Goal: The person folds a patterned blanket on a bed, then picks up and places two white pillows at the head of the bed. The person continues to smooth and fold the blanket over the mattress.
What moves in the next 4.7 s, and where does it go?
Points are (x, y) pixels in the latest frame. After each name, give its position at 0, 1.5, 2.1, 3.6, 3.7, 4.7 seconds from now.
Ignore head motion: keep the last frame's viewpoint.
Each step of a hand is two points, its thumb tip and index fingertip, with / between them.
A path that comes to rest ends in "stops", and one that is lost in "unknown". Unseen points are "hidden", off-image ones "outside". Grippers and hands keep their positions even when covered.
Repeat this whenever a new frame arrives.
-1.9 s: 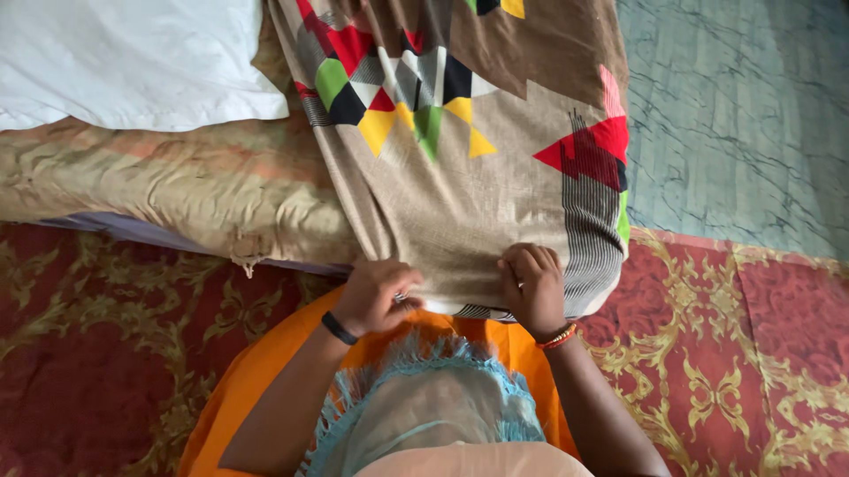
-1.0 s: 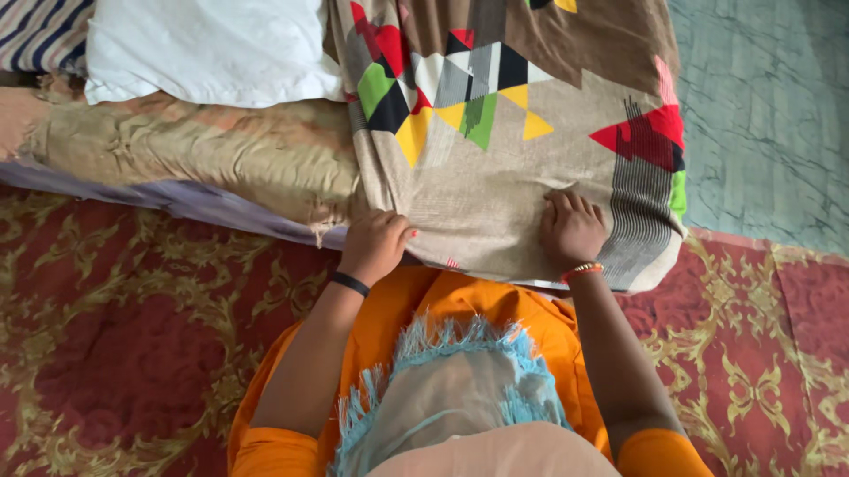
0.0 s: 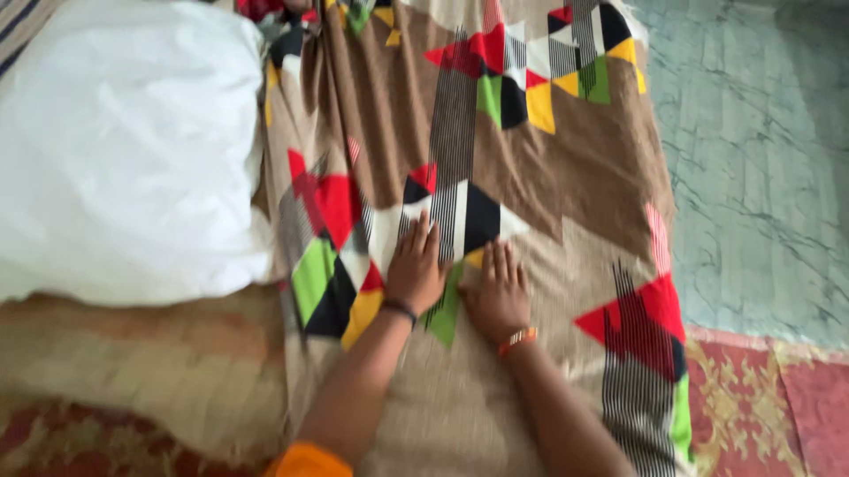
brown blanket with colorful geometric pattern: (478, 212) (451, 223) (472, 236) stops
white pillow: (133, 156) (133, 156) (186, 134) (53, 276) (20, 285) (166, 318)
left hand: (449, 261)/(434, 224) (336, 235)/(329, 199) (294, 216)/(300, 186) (113, 240)/(89, 194) (93, 243)/(66, 192) (329, 197)/(311, 165)
right hand: (461, 285)/(492, 243) (438, 271)/(459, 246) (332, 295)/(348, 256) (233, 276)/(274, 214) (239, 283)/(283, 217) (386, 268)/(399, 229)

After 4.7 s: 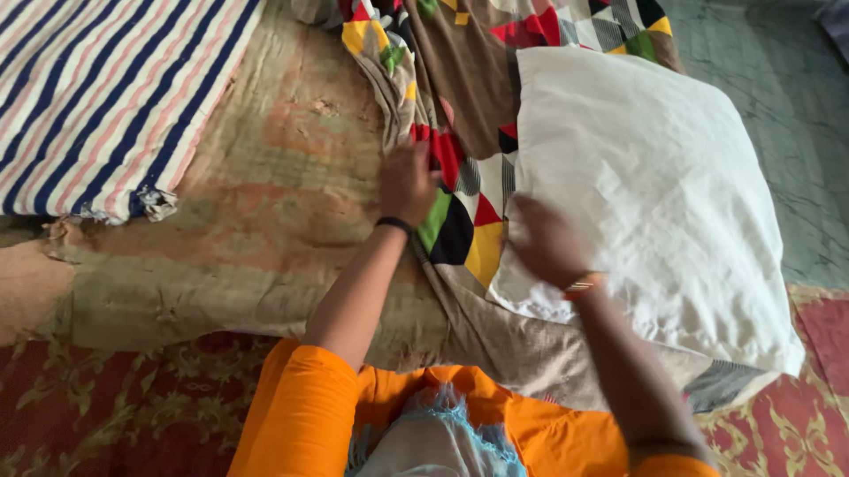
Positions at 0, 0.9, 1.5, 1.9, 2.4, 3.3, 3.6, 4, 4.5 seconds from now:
brown blanket with colorful geometric pattern: (484, 172) (467, 161) (440, 171) (403, 176) (384, 189) (422, 151) (425, 131) stops
left hand: (440, 172)/(426, 142) (403, 171)/(413, 163) (318, 188)/(318, 188) (249, 222)/(243, 229) (192, 269)/(152, 271) (341, 198)/(309, 169) (341, 178)/(309, 150) (335, 166)/(301, 140) (366, 170)/(342, 134)
right hand: (509, 231)/(517, 195) (433, 219)/(434, 219) (425, 212)/(425, 210) (384, 250)/(383, 245) (385, 255)/(386, 250) (361, 214)/(367, 170) (364, 199)/(368, 155) (356, 188)/(360, 145) (383, 175)/(381, 133)

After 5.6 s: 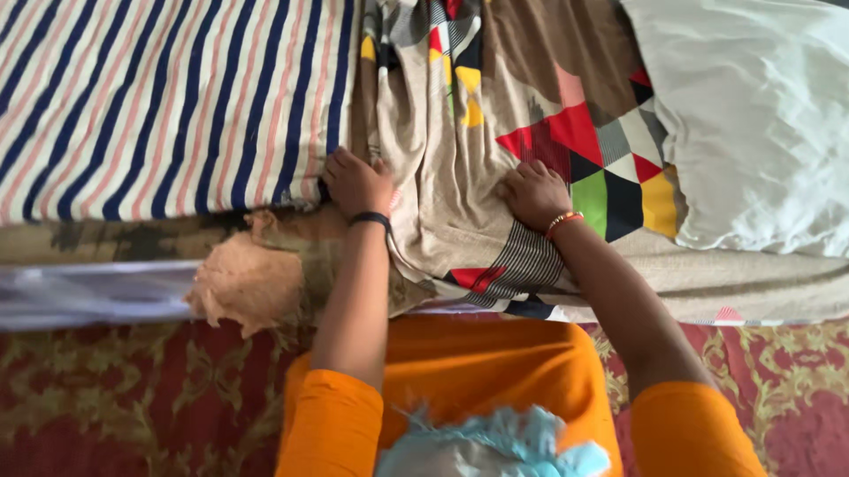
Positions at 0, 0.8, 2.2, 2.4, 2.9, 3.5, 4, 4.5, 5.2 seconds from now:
brown blanket with colorful geometric pattern: (524, 152) (494, 158) (491, 186) (500, 181) (523, 186) (528, 173) (530, 180) (533, 181) (522, 173)
left hand: (377, 154)/(348, 142) (315, 162)/(331, 144) (295, 250)/(285, 234) (277, 250)/(238, 207) (312, 243)/(249, 213) (257, 221)/(226, 217) (444, 262)/(441, 247) (436, 245)/(433, 246) (506, 278)/(499, 252)
right hand: (497, 194)/(506, 184) (624, 92)/(623, 107) (496, 233)/(505, 236) (485, 294)/(487, 268) (639, 275)/(643, 247) (740, 308)/(742, 304) (573, 274)/(581, 265) (584, 264)/(589, 257) (580, 260)/(587, 259)

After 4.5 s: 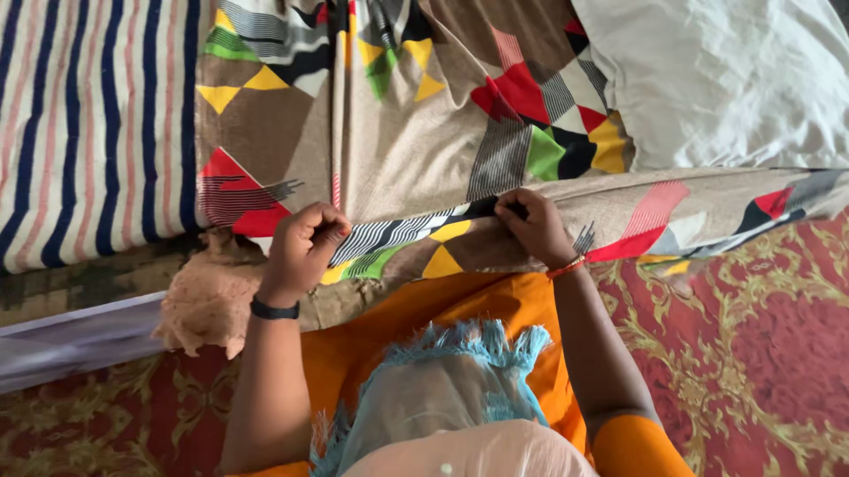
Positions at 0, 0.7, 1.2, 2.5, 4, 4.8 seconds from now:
brown blanket with colorful geometric pattern: (431, 139) (422, 134) (432, 142) (472, 130) (597, 163) (576, 166)
white pillow: (723, 80) (723, 80) (723, 80) (804, 81) outside (359, 9)
left hand: (345, 226)/(343, 227) (429, 242)/(418, 218) (417, 271)/(414, 240) (508, 228)/(488, 183) (450, 50)/(445, 54) (452, 53)/(450, 48)
right hand: (500, 211)/(503, 203) (495, 208)/(501, 205) (527, 209)/(530, 204) (670, 71)/(676, 54) outside (756, 39)/(772, 38)

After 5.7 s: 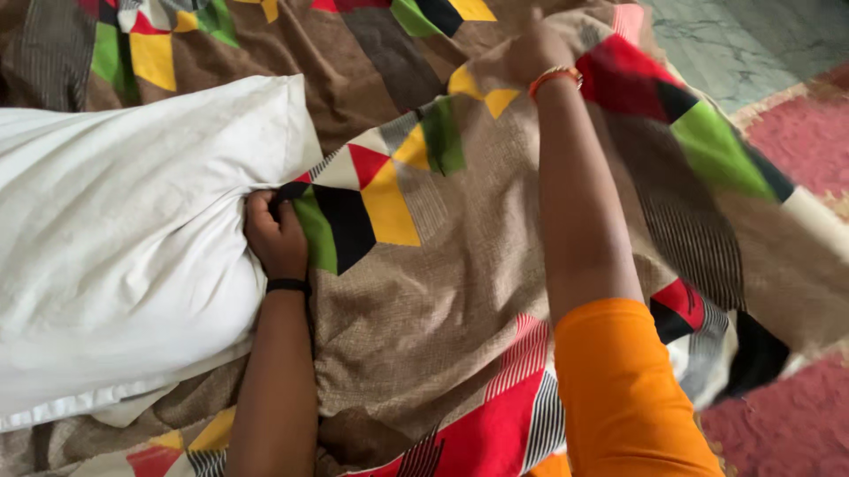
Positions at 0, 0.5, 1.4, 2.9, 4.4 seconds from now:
brown blanket with colorful geometric pattern: (464, 225) (462, 240) (448, 257) (429, 239) (479, 310)
white pillow: (133, 245) (129, 258) (167, 329) stops
left hand: (283, 198)/(279, 197) (314, 210)/(285, 192) (570, 416)/(585, 353) (485, 365)/(483, 309) (492, 359)/(477, 316)
right hand: (514, 38)/(528, 29) (717, 183)/(742, 168) (605, 283)/(623, 262) (587, 277)/(610, 251) (638, 307)/(633, 293)

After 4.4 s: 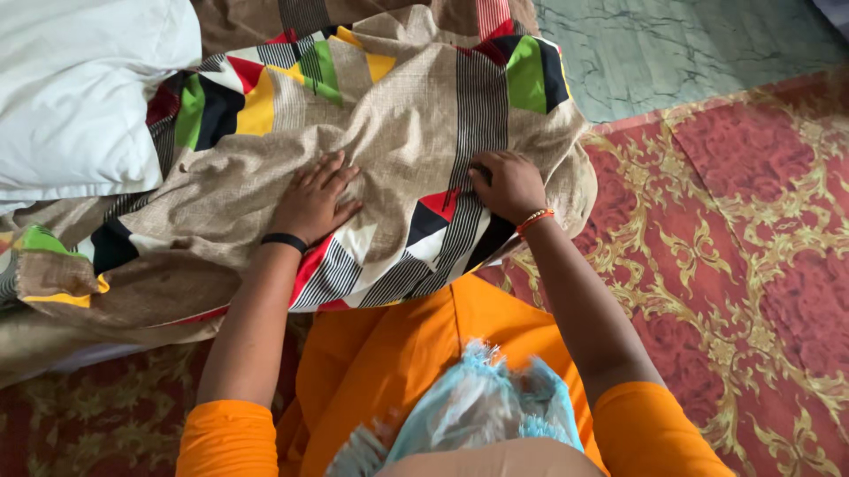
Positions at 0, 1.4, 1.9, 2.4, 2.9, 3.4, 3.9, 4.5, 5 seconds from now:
brown blanket with colorful geometric pattern: (358, 166) (347, 155) (337, 150) (328, 130) (347, 130) (352, 151) (362, 177) (362, 189) (364, 187)
left hand: (358, 203)/(352, 166) (497, 272)/(497, 258) (465, 222)/(461, 213) (431, 181)/(424, 167) (458, 195)/(451, 158) (472, 245)/(470, 222) (494, 303)/(486, 283) (463, 318)/(472, 312) (463, 310)/(461, 271)
right hand: (473, 172)/(476, 164) (690, 128)/(693, 138) (597, 125)/(610, 120) (500, 94)/(506, 92) (531, 69)/(551, 39) (553, 188)/(556, 192) (652, 197)/(653, 212) (613, 279)/(610, 264) (580, 272)/(591, 255)

